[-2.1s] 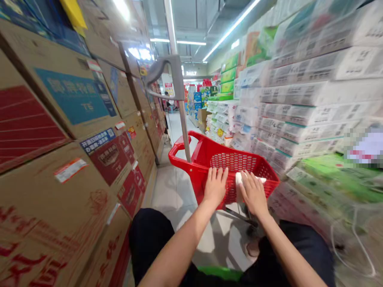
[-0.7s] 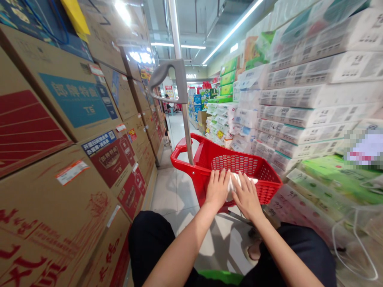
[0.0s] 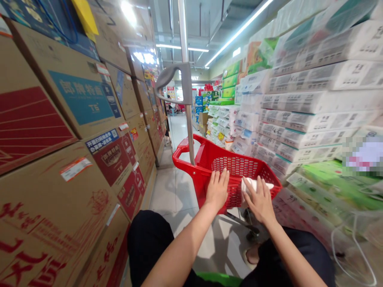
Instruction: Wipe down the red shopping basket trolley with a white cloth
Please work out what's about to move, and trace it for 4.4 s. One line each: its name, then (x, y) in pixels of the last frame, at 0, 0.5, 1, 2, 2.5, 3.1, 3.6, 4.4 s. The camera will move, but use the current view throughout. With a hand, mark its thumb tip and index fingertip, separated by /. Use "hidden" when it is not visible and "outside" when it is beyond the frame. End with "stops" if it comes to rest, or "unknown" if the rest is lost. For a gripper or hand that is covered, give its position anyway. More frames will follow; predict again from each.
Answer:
white cloth: (253, 186) (237, 189) (237, 189) (238, 180) (249, 181) (234, 178) (234, 179) (226, 177)
left hand: (226, 190)/(230, 172) (227, 187)/(229, 172) (232, 178)/(230, 177) (231, 164)/(233, 161) (217, 173)/(216, 167) (215, 174)/(212, 162) (218, 173)/(216, 161) (208, 172)/(211, 163)
right hand: (245, 193)/(245, 179) (250, 186)/(248, 172) (250, 183)/(247, 177) (244, 179)/(246, 177) (249, 186)/(244, 172) (230, 190)/(224, 174) (224, 186)/(221, 169) (216, 183)/(213, 167)

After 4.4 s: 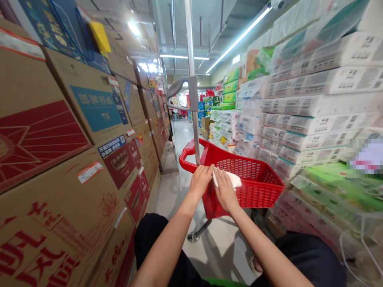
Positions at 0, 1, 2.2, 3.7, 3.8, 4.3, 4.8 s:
white cloth: (229, 179) (223, 178) (190, 176) (195, 150) (198, 149) stops
red shopping basket trolley: (232, 180) (230, 179) (213, 183) (211, 178) stops
left hand: (212, 175)/(215, 167) (204, 178)/(203, 166) (180, 177)/(181, 160) (183, 177)/(182, 163) (184, 177)/(183, 163) (185, 176)/(185, 162) (198, 169)/(185, 158)
right hand: (220, 185)/(216, 170) (214, 181)/(208, 170) (197, 181)/(188, 173) (193, 158)/(184, 154) (195, 155)/(187, 151) (197, 156)/(189, 150) (195, 158)/(187, 153)

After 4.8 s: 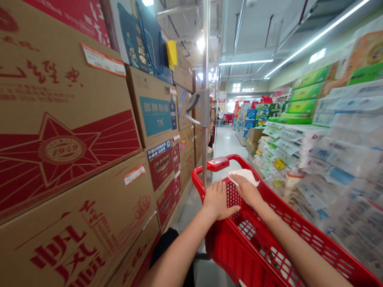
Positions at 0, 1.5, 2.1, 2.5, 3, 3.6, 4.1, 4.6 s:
white cloth: (244, 177) (257, 175) (255, 177) (249, 179) (247, 180) (243, 175) stops
left hand: (240, 206)/(225, 182) (234, 194)/(236, 180) (235, 196)/(236, 181) (239, 201)/(233, 177) (231, 184)/(225, 166) (232, 184)/(226, 167) (234, 185)/(227, 167) (245, 194)/(239, 173)
right hand: (237, 186)/(228, 175) (256, 186)/(249, 175) (249, 183)/(243, 173) (244, 182)/(239, 175) (246, 179)/(242, 174) (242, 168)/(242, 166) stops

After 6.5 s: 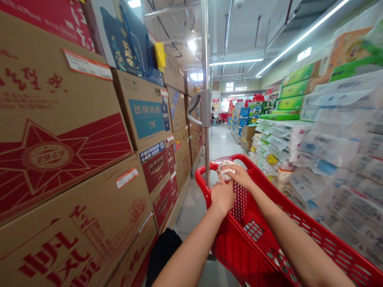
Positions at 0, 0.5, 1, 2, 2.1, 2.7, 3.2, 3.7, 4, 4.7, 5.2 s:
white cloth: (227, 168) (233, 165) (238, 165) hidden hidden (228, 205) (221, 213) (217, 209) (226, 215) (247, 229) (232, 214)
red shopping basket trolley: (259, 226) (260, 224) (260, 227) (273, 241) (275, 243) (276, 257) (273, 260) (267, 252) (265, 246) (268, 240) (271, 240)
left hand: (232, 193)/(231, 179) (236, 195)/(230, 174) (235, 195)/(229, 178) (243, 206)/(245, 187) (240, 216)/(244, 192) (229, 216)/(226, 184) (220, 206)/(222, 185) (222, 213)/(220, 186) (224, 211)/(220, 185) (231, 211)/(225, 188) (233, 212)/(227, 199)
right hand: (227, 172)/(221, 171) (234, 170)/(227, 163) (243, 171)/(236, 163) unknown

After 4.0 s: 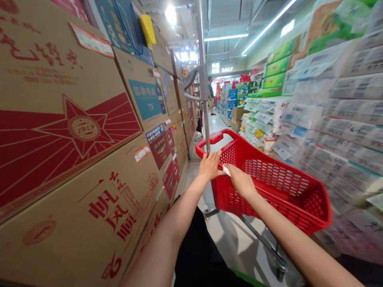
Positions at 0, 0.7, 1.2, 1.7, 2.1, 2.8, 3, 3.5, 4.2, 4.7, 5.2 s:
white cloth: (227, 171) (243, 176) (232, 168) (233, 163) (230, 171) (233, 178) (239, 178) (252, 181) (256, 183) (280, 190) (276, 189)
red shopping basket trolley: (256, 183) (258, 180) (260, 179) (261, 177) (263, 179) (265, 182) (261, 183) (261, 184) (261, 182) (256, 179) (254, 179)
left hand: (225, 169)/(221, 151) (231, 167)/(225, 152) (232, 168)/(227, 161) (233, 168)/(230, 149) (230, 168)/(231, 150) (232, 178)/(233, 160) (229, 179)/(231, 159) (235, 182)/(233, 162) (244, 190)/(245, 171) (243, 191)/(251, 174) (242, 191)/(249, 175)
right hand: (232, 175)/(224, 167) (251, 184)/(239, 172) (237, 172)/(230, 161) (238, 169)/(231, 159) (231, 164)/(228, 160) (233, 171)/(231, 166) (242, 178)/(238, 171) (248, 188)/(250, 173) (250, 194)/(252, 177) (273, 202)/(277, 186) (271, 201)/(273, 185)

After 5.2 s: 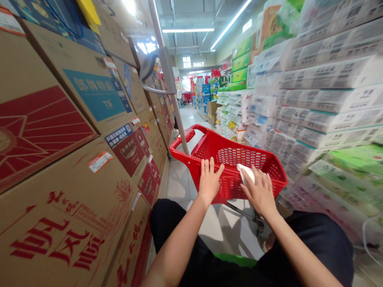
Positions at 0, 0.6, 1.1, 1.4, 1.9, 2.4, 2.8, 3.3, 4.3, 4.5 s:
white cloth: (246, 173) (248, 175) (243, 173) (257, 175) (256, 178) (244, 176) (248, 175) (264, 179) (254, 177) (253, 178)
left hand: (219, 181)/(223, 165) (218, 181)/(222, 165) (227, 185)/(230, 166) (231, 185)/(229, 167) (226, 185)/(232, 169) (231, 187)/(234, 169) (235, 188)/(235, 171) (235, 190)/(235, 171) stops
right hand: (243, 185)/(243, 170) (249, 187)/(248, 171) (241, 187)/(241, 171) (249, 186)/(254, 171) (254, 191)/(254, 175) (244, 191)/(243, 175) (243, 189)/(246, 173) (262, 192)/(266, 176) (251, 191)/(252, 174) (251, 191)/(253, 175)

